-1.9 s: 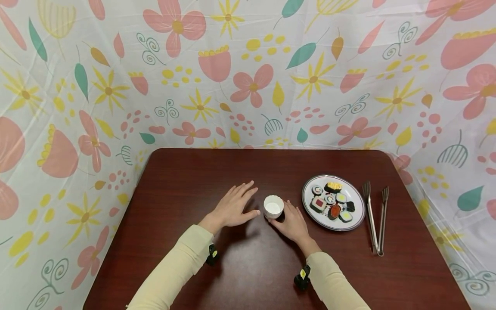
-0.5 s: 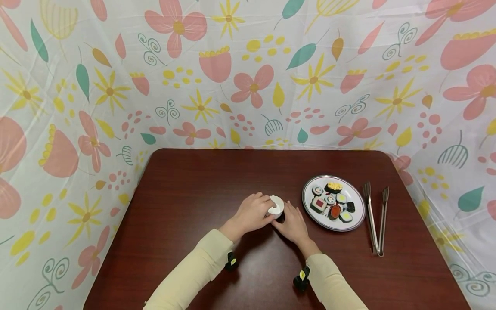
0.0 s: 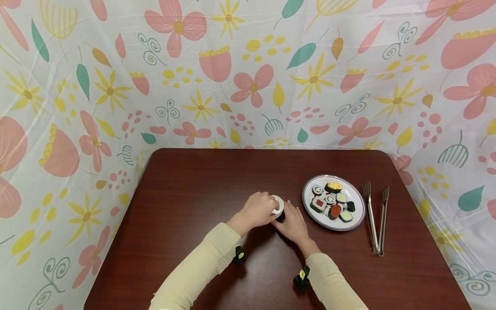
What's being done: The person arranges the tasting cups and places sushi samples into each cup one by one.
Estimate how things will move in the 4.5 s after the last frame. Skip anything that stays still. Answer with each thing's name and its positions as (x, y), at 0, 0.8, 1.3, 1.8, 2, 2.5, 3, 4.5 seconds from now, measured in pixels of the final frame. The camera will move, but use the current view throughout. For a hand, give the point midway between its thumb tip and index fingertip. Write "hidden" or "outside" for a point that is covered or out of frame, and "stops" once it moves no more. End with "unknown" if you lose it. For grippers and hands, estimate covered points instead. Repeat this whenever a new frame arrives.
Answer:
white paper tasting cup: (276, 205) (277, 205) (276, 205) (277, 204) (277, 203) (273, 191) (244, 181) (192, 183)
left hand: (285, 213) (284, 215) (283, 214) (283, 212) (282, 211) (278, 198) (251, 187) (201, 188)

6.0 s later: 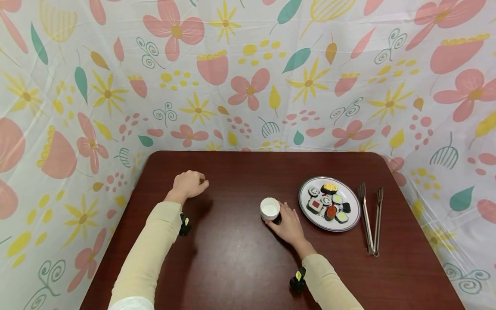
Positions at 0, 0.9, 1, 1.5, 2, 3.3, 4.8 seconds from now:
white paper tasting cup: (270, 208) (270, 208) (270, 208) (270, 208) (273, 207) (272, 205) (225, 180)
left hand: (215, 180) (259, 190) (264, 192) (280, 205) (282, 214) (278, 214) (233, 186)

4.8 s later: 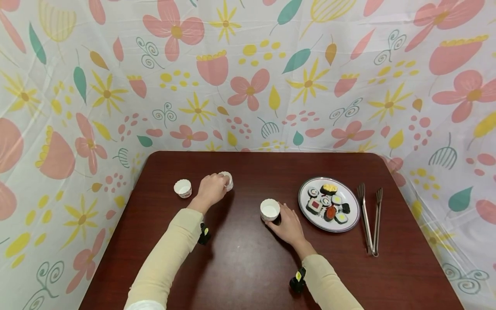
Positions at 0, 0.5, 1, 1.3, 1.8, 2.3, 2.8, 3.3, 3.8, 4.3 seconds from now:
white paper tasting cup: (225, 181) (217, 184) (213, 185) (210, 186) stops
left hand: (233, 186) (226, 189) (222, 191) (222, 191) (222, 193) (230, 187) (254, 187) (275, 201) (282, 213) (280, 218)

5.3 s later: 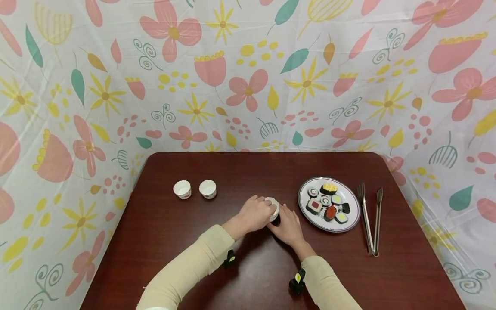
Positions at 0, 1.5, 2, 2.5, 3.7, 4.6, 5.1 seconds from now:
white paper tasting cup: (272, 207) (246, 188) (240, 186) (237, 188) stops
left hand: (279, 214) (257, 191) (252, 189) (249, 191) (265, 193) (281, 212) (279, 219)

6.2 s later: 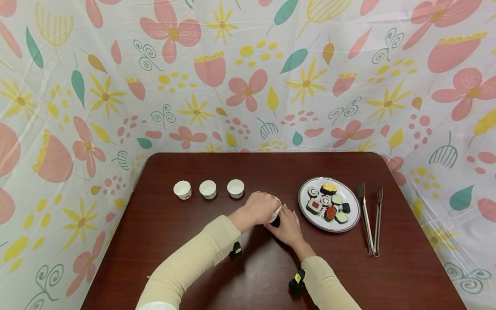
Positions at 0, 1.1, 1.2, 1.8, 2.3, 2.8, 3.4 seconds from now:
white paper tasting cup: (274, 207) (264, 185) stops
left hand: (281, 213) (272, 189) (273, 188) (277, 189) stops

